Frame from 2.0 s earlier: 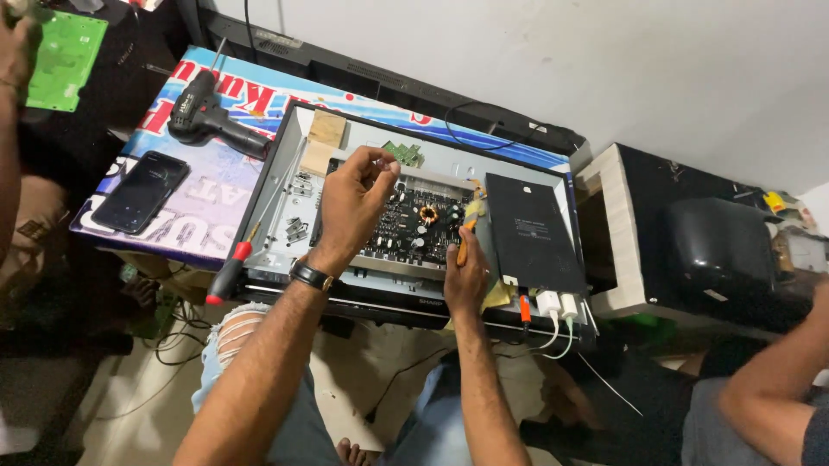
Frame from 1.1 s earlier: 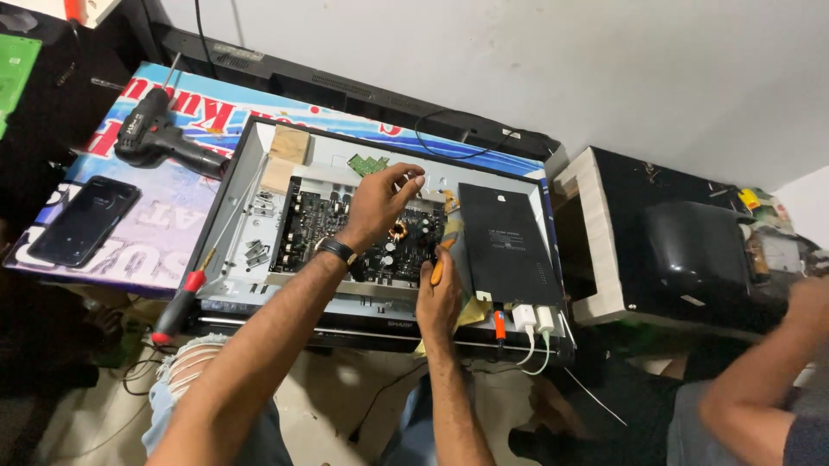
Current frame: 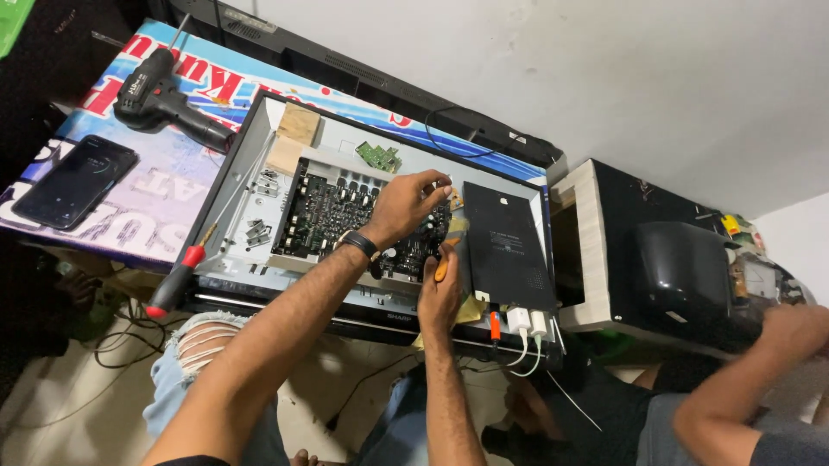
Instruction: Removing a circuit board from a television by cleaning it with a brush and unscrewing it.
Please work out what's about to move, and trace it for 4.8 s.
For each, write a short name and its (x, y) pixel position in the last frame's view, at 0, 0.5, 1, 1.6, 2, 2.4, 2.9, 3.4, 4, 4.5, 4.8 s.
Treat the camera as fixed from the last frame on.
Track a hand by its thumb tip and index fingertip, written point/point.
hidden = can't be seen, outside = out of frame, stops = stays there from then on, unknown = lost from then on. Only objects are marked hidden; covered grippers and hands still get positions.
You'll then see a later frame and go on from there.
small brush with orange handle: (447, 255) (448, 255) (448, 255) (446, 256) (446, 255) (446, 251) (451, 252) (434, 206) (425, 195) (402, 215) (395, 224)
left hand: (450, 190)/(452, 185) (451, 189)/(451, 184) (447, 193)/(450, 188) (451, 188)/(456, 187) (439, 195)/(442, 187) (443, 165)/(438, 164) (390, 185)/(382, 185) (384, 168)/(376, 171) (371, 154)/(364, 157) (363, 151)/(357, 153) (364, 152)/(359, 156)
right hand: (431, 256)/(441, 244) (431, 256)/(441, 245) (432, 257)/(441, 246) (430, 256)/(442, 245) (429, 258)/(441, 244) (432, 256)/(441, 243) (439, 257)/(452, 244) (428, 194)/(419, 214) (415, 183)/(414, 194) (398, 201)/(393, 215) (395, 202)/(386, 225)

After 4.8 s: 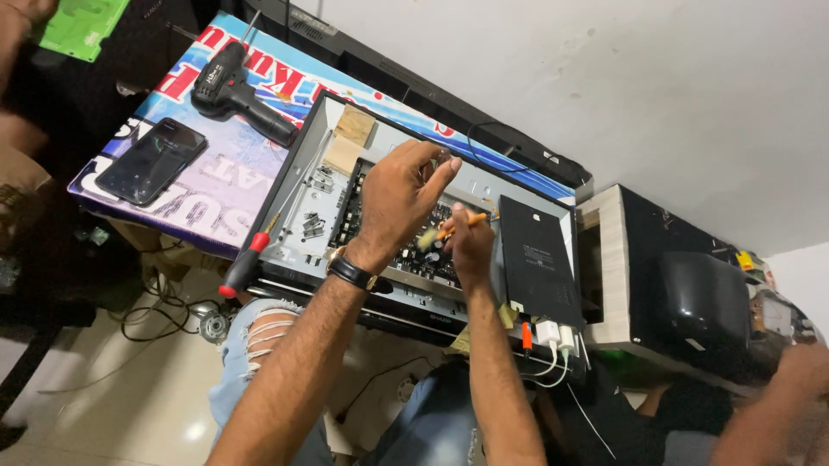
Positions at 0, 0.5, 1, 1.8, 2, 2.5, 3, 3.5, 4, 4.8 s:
small brush with orange handle: (452, 228) (434, 244) (454, 254) (464, 267) (430, 269) (452, 271) (419, 266) (483, 292) (437, 304) (431, 315)
left hand: (456, 161)/(447, 163) (455, 160)/(443, 164) (441, 150)/(434, 151) (442, 144)/(437, 146) (443, 145)/(438, 146) (438, 144)/(435, 147) (440, 149)/(436, 152) (438, 148)/(433, 151) (430, 151)/(425, 156) (401, 145)/(389, 151)
right hand: (456, 208)/(442, 228) (424, 228)/(421, 253) (476, 233)/(452, 250) (453, 253)/(453, 271) (412, 259)/(415, 274) (448, 261)/(442, 272) (409, 252)/(406, 270) (472, 277)/(467, 290) (451, 282)/(428, 299) (440, 298)/(429, 305)

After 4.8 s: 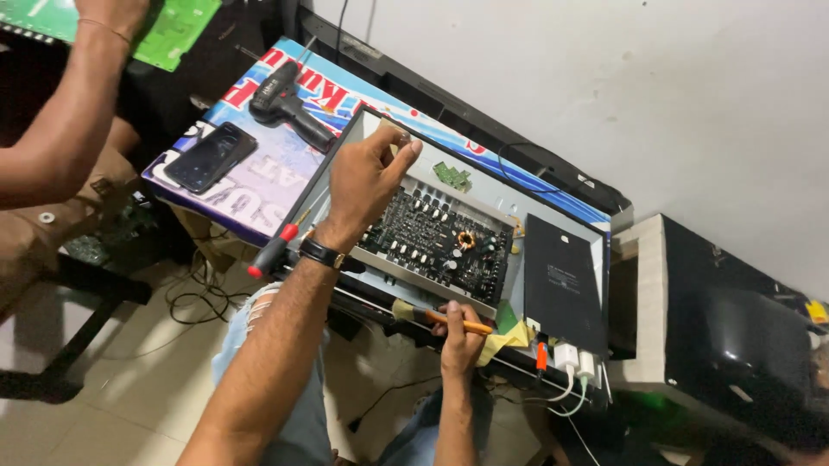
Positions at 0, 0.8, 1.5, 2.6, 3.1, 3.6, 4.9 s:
small brush with orange handle: (442, 318) (445, 299) stops
left hand: (417, 145)/(408, 151) (430, 164)/(421, 166) (425, 147)/(419, 148) (408, 154)/(398, 162) (409, 168)/(394, 175) (414, 165)/(396, 179) (419, 173)/(408, 188)
right hand: (452, 302)/(441, 309) (455, 284)/(444, 292) (452, 287)/(441, 296) stops

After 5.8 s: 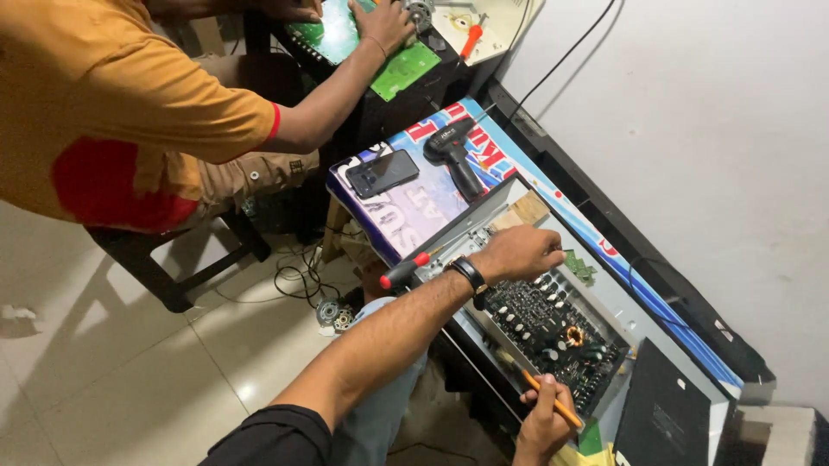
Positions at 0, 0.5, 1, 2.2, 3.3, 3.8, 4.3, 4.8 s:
left hand: (568, 252)/(556, 258) (567, 244)/(555, 258) (574, 255)/(565, 260) (557, 248)/(552, 244) stops

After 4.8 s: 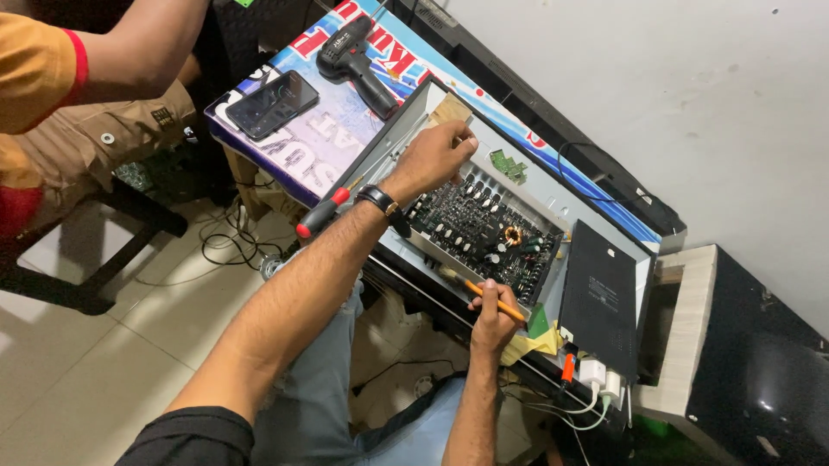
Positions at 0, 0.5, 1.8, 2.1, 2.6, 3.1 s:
left hand: (477, 146)/(475, 149) (478, 144)/(470, 150) (472, 143)/(464, 137) (471, 142)/(466, 136) (472, 137)/(465, 132) (476, 142)/(470, 143)

